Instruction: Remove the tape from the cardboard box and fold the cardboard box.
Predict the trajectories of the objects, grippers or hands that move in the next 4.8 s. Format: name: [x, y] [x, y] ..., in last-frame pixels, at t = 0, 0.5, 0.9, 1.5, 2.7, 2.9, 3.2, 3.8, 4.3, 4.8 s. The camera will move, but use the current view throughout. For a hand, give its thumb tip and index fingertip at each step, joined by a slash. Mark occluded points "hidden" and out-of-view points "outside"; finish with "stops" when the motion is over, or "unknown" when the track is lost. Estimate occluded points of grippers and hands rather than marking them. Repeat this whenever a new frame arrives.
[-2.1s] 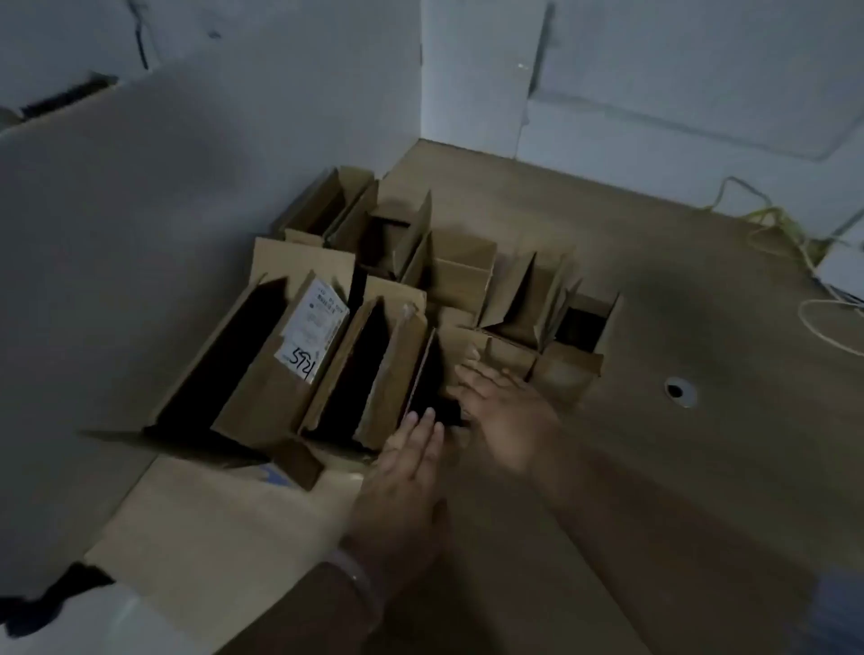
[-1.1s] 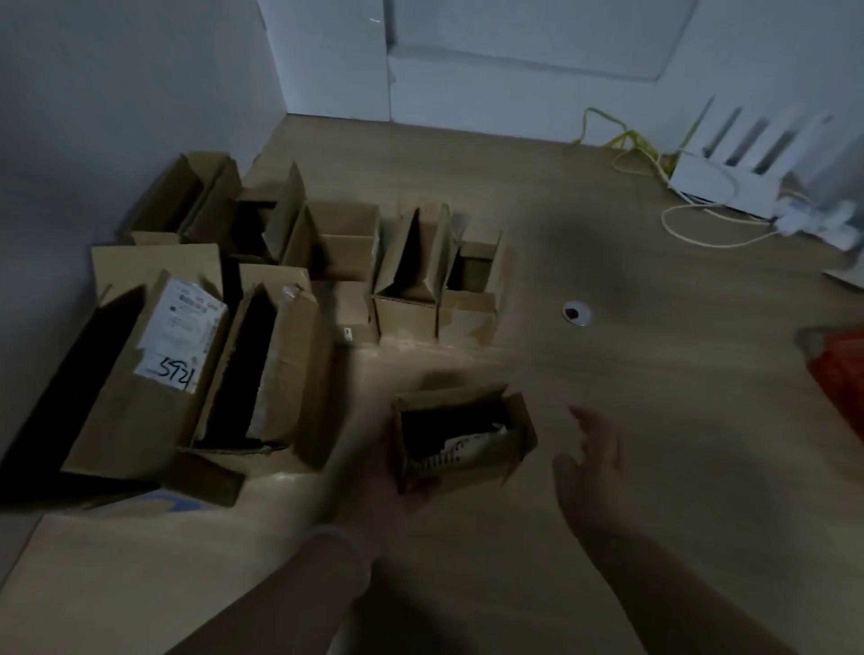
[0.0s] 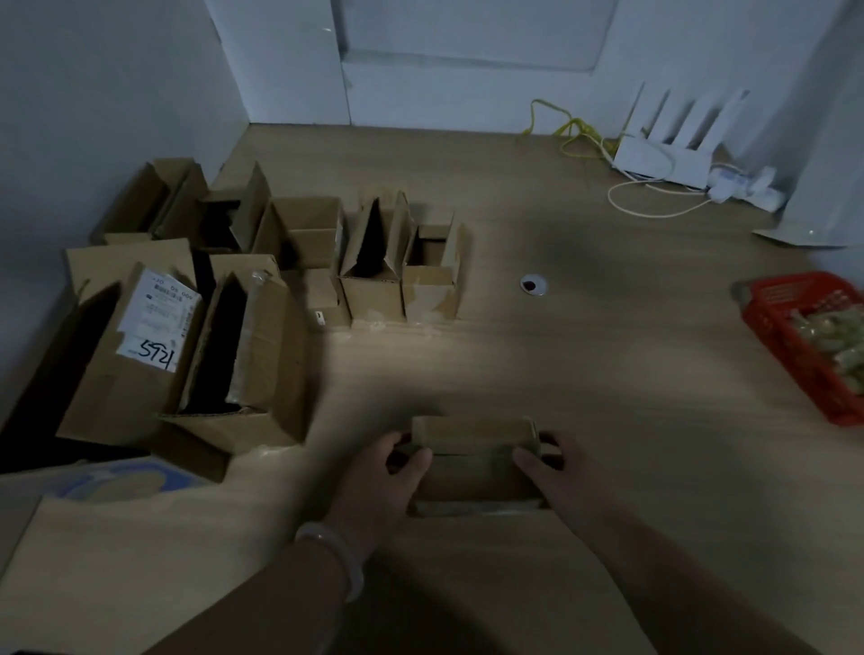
small brown cardboard box with clear tape: [475, 465] [482, 488] [476, 479] [473, 504] [461, 504] [462, 504] [460, 503] [459, 504] [456, 507] [450, 514]
left hand: [427, 446]/[414, 429] [431, 467]/[419, 443] [427, 447]/[426, 445] [431, 474]/[422, 462] [400, 461]/[401, 468] [404, 464]/[399, 465] [410, 465]/[408, 466] [402, 479]/[405, 486] [391, 485]/[392, 484] [403, 527]/[400, 521]
right hand: [513, 450]/[525, 439] [517, 471]/[529, 449] [512, 448]/[519, 434] [512, 478]/[519, 422] [440, 507]/[447, 433] [439, 507]/[446, 432] [438, 505]/[446, 431] [447, 532]/[455, 457] [437, 508]/[446, 437] [435, 507]/[449, 437]

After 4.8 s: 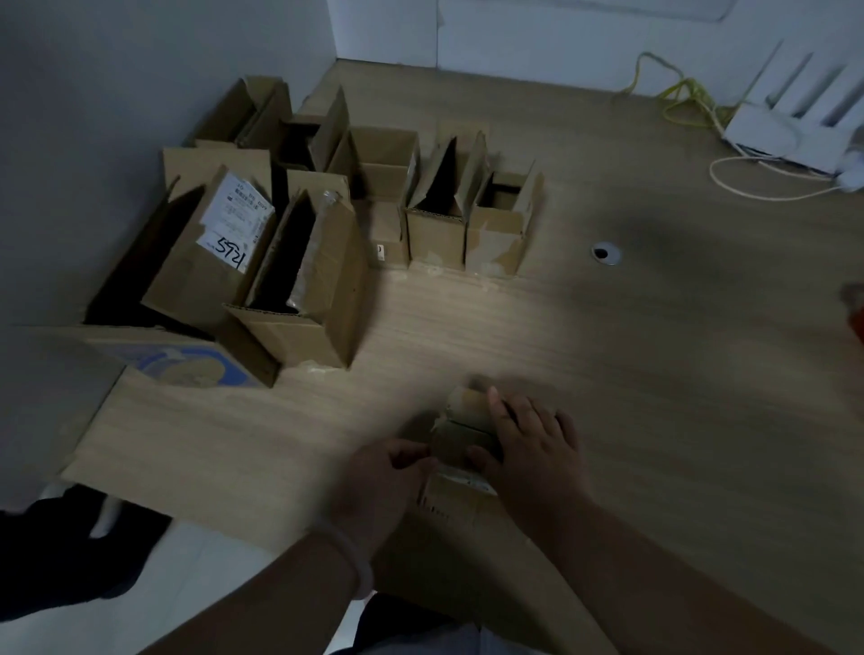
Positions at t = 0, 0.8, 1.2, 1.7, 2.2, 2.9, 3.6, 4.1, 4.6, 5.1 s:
small brown cardboard box with clear tape: [483, 452] [503, 446] [510, 444] [513, 445] [511, 452] [521, 439] stops
left hand: [435, 455]/[434, 448] [469, 444]/[464, 364] [515, 438]/[513, 376] [518, 439]/[515, 374] [513, 450]/[516, 386] [526, 430]/[512, 370] stops
right hand: [470, 443]/[494, 381] [516, 456]/[543, 398] [559, 405]/[545, 398] [557, 400]/[559, 408] [559, 414]/[564, 419] [566, 437]/[559, 422] [576, 454]/[574, 459] [574, 450]/[573, 465] [577, 454]/[574, 463] [581, 439]/[581, 449]

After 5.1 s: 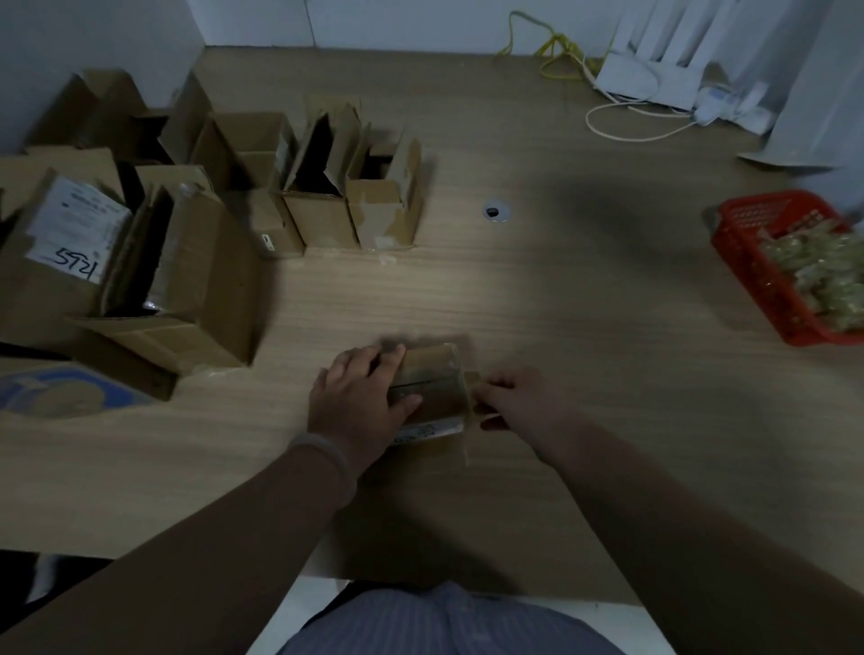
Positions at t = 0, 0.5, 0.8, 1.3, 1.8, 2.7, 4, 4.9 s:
left hand: [417, 389]/[397, 336] [416, 393]/[398, 336] [414, 393]/[400, 336] [412, 398]/[401, 340] [412, 399]/[402, 338] [413, 399]/[404, 339] [417, 397]/[405, 338] [373, 387]/[364, 327]
right hand: [472, 387]/[470, 396] [476, 361]/[467, 375] [468, 405]/[457, 367] [467, 388]/[464, 387] [473, 388]/[462, 367] [459, 367]/[459, 373] [439, 381]/[440, 361] [412, 412]/[404, 364]

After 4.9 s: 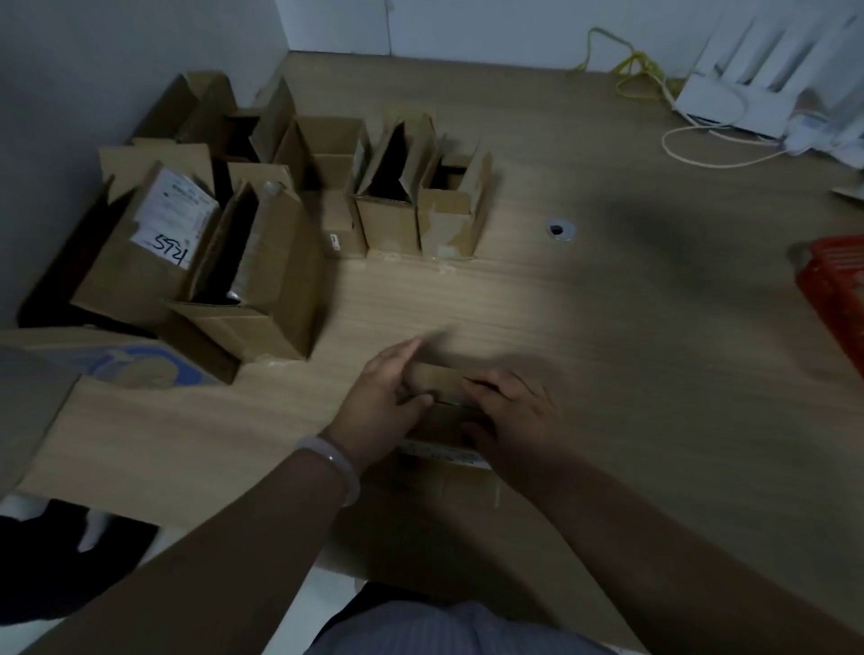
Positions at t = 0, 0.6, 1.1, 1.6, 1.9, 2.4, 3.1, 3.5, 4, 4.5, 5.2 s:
small brown cardboard box with clear tape: [455, 420] [445, 425] stops
left hand: [430, 396]/[426, 336] [391, 388]/[388, 395] [388, 386]/[385, 393] [378, 404]/[384, 394] [374, 379]/[390, 398] [389, 413]/[380, 418] [418, 401]/[412, 394] [423, 405]/[397, 382] [396, 384]/[395, 380] [401, 377]/[406, 381] [439, 377]/[436, 366]
right hand: [466, 427]/[462, 376] [434, 430]/[442, 383] [432, 430]/[442, 381] [431, 431]/[442, 383] [432, 432]/[444, 385] [431, 431]/[441, 381] [431, 431]/[442, 376] [439, 430]/[437, 406] [437, 435]/[434, 409] [434, 437]/[445, 392] [442, 450]/[452, 406]

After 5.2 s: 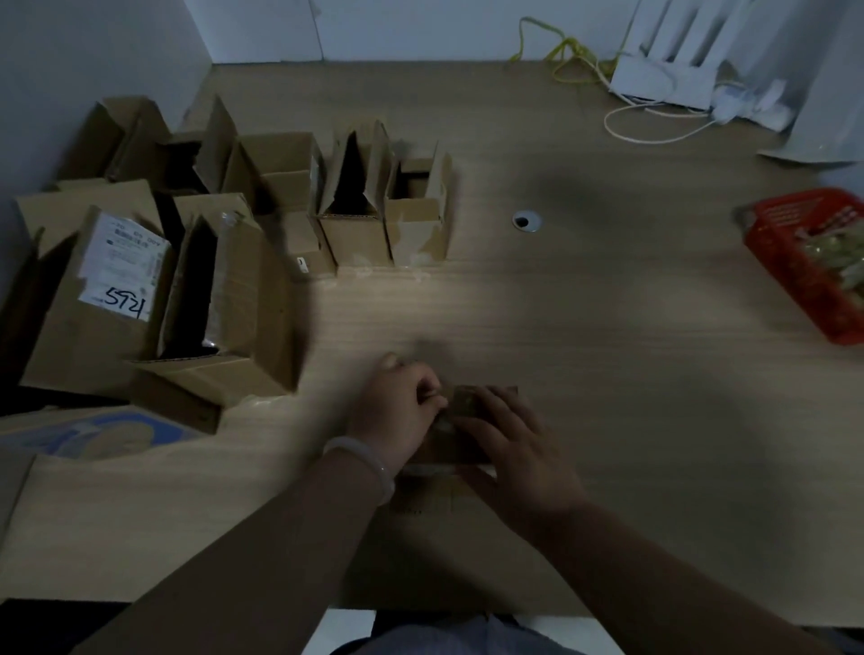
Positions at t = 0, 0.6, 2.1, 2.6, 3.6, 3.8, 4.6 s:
small brown cardboard box with clear tape: [452, 438] [456, 415] [462, 411] [462, 413] [460, 420] [458, 419] [435, 460]
left hand: [442, 392]/[438, 381] [448, 421]/[421, 364] [398, 405]/[401, 394] [403, 398]/[400, 392] [378, 413]/[390, 384] [395, 430]/[400, 421] [444, 425]/[443, 416]
right hand: [458, 466]/[460, 419] [513, 413]/[496, 395] [442, 442]/[437, 400] [442, 444]/[435, 404] [442, 453]/[435, 410] [441, 451]/[434, 408] [462, 454]/[465, 396]

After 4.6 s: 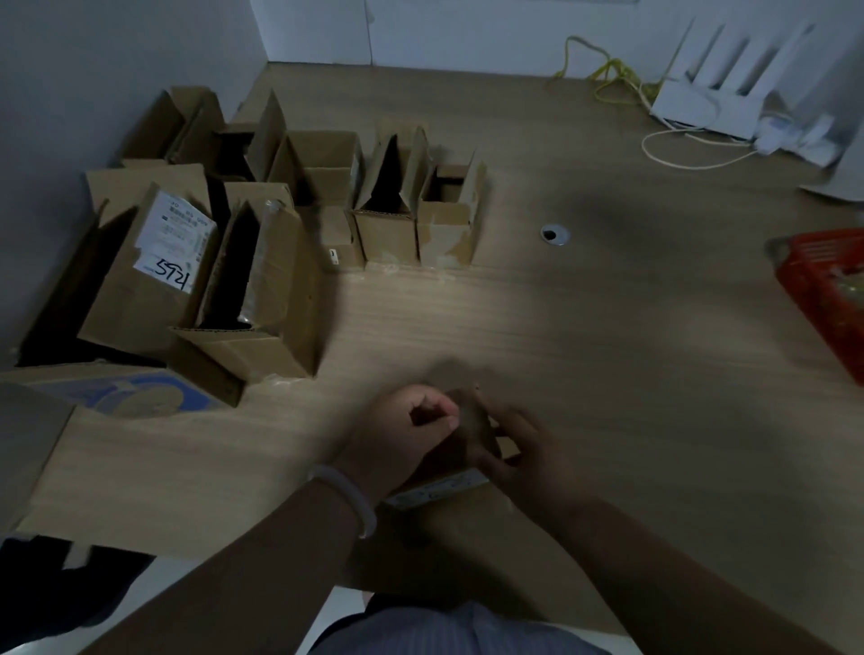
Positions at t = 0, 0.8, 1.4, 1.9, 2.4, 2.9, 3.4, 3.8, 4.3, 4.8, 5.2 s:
small brown cardboard box with clear tape: [443, 452] [437, 456] [439, 460] [435, 460] [433, 461] [432, 458] [428, 458] [427, 461] [422, 460] [419, 460] [415, 456]
left hand: [455, 420]/[455, 411] [483, 444]/[475, 433] [455, 423]/[449, 417] [430, 480]/[435, 450] [443, 443]/[425, 419] [378, 422]/[376, 417] [416, 439]/[398, 409] [412, 442]/[402, 429] [349, 434]/[346, 428] [388, 450]/[371, 419] [355, 433]/[349, 436]
right hand: [469, 451]/[477, 395] [469, 466]/[479, 402] [467, 478]/[467, 401] [462, 475]/[467, 405] [460, 474]/[459, 400] [456, 474]/[452, 411] [452, 472]/[444, 403] [440, 486]/[428, 416] [437, 481]/[430, 418] stops

